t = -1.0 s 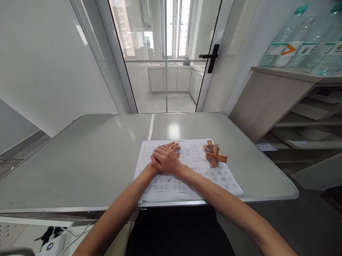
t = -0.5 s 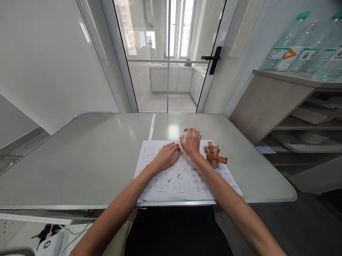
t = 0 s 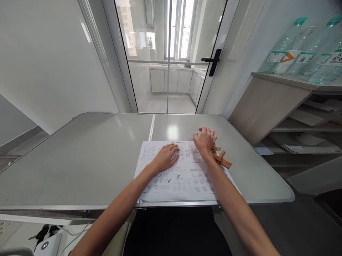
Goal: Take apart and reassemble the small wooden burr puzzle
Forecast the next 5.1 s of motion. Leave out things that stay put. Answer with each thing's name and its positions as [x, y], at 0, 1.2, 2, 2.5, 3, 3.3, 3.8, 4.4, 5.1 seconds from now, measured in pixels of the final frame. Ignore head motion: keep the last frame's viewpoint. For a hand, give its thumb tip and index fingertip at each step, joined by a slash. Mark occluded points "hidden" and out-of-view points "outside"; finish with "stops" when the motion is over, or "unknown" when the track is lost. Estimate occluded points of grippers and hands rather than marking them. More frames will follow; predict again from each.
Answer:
small light wooden burr puzzle: [215, 149] hidden hidden [179, 151] [176, 149] [172, 144] [165, 140] [170, 142] [168, 144]
left hand: [178, 156]/[181, 152] [178, 156]/[181, 152] [178, 157]/[181, 153] [174, 143]/[180, 149] [176, 142]/[177, 146] [167, 137]/[173, 142] [158, 134]/[169, 140] [166, 136]/[172, 143] [165, 136]/[169, 145]
right hand: [198, 134]/[199, 131] [202, 135]/[202, 133] [192, 141]/[192, 142] [179, 130]/[180, 133] [184, 132]/[184, 134] [176, 136]/[177, 139] [173, 137]/[170, 148] [169, 141]/[168, 147] [173, 137]/[175, 149]

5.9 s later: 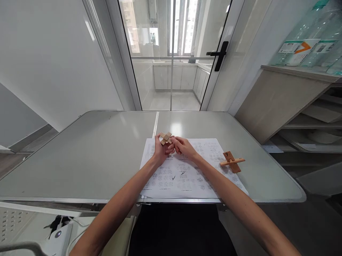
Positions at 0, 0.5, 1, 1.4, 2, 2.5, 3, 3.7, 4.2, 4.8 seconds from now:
small light wooden burr puzzle: [166, 139] [170, 135] [170, 136] [170, 136] [172, 136] stops
left hand: [159, 130]/[172, 140] [172, 133]/[174, 140] [175, 136]/[174, 136] [176, 138]/[174, 135] [179, 139]/[174, 135] [175, 135]/[175, 137] [171, 135]/[178, 132] [173, 136]/[175, 130] [172, 133]/[175, 132] [171, 133]/[173, 133]
right hand: [172, 138]/[170, 143] [173, 137]/[173, 144] [172, 139]/[171, 144] [172, 139]/[171, 143] [172, 142]/[177, 144] [173, 139]/[169, 141] [177, 138]/[175, 144] stops

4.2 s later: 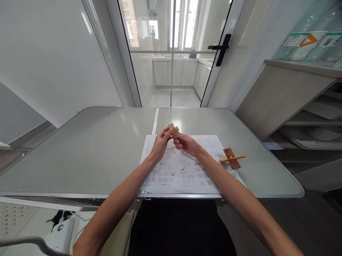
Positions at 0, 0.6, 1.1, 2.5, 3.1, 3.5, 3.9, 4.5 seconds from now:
left hand: [172, 130]/[175, 129] [171, 129]/[173, 129] [173, 129]/[173, 127] [174, 131]/[177, 127] [178, 136]/[176, 126] [183, 140]/[176, 126] [181, 138]/[177, 127] [177, 134]/[177, 138]

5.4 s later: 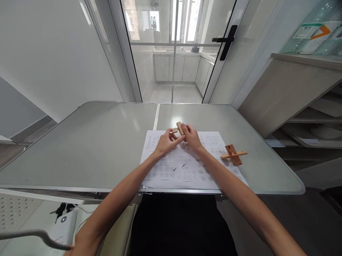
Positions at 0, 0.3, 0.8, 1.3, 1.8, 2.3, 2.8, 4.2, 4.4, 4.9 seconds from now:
left hand: [184, 137]/[178, 133] [180, 140]/[174, 133] [179, 140]/[175, 130] [180, 135]/[180, 137] [179, 134]/[179, 137] [179, 135]/[181, 134] [178, 132]/[178, 131] [172, 126]/[174, 130] [170, 128]/[170, 131] [168, 133]/[169, 135]
right hand: [182, 124]/[183, 133] [185, 122]/[185, 132] [181, 123]/[183, 133] [179, 125]/[182, 134] [180, 125]/[179, 132] [182, 124]/[176, 130] [178, 126]/[179, 131] [181, 124]/[178, 134] [177, 128]/[177, 134] [179, 135]/[177, 135]

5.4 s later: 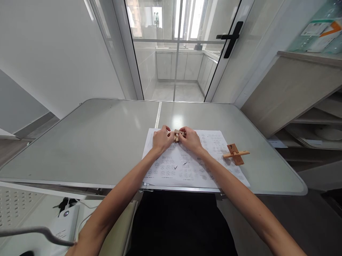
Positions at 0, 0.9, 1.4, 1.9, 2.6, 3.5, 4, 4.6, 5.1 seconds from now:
small light wooden burr puzzle: [177, 135] [175, 134] [174, 134] [174, 138] [173, 146] stops
brown wooden cross puzzle: [236, 154] [236, 154] [236, 154] [236, 154] [236, 154] [205, 144] [189, 138] stops
left hand: [170, 133]/[171, 133] [175, 133]/[176, 132] [175, 133]/[177, 135] [175, 135]/[177, 135] [176, 135]/[177, 136] [186, 141]/[183, 130] [193, 151]/[187, 128] stops
right hand: [181, 134]/[179, 133] [177, 135]/[177, 133] [177, 136]/[176, 135] [177, 138]/[177, 137] [236, 152]/[243, 146] unknown

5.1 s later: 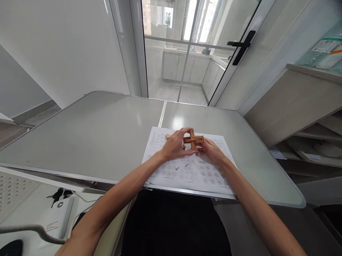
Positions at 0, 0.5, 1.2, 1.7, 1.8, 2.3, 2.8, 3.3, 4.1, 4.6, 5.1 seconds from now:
left hand: [196, 151]/[194, 130] [192, 149]/[195, 132] [192, 148]/[194, 133] [197, 154]/[192, 128] [198, 153]/[192, 127] [198, 149]/[193, 132] [195, 146]/[195, 133] [195, 144]/[196, 136] [192, 141]/[192, 133] [190, 138]/[189, 129] [187, 135]/[182, 125]
right hand: [198, 138]/[191, 138] [198, 138]/[198, 144] [201, 137]/[201, 146] [204, 135]/[203, 143] [204, 135]/[203, 143] [201, 138]/[201, 145] [201, 138]/[201, 146] [201, 138]/[201, 146] [199, 138]/[200, 147] [198, 140]/[200, 148] [199, 142]/[205, 149]

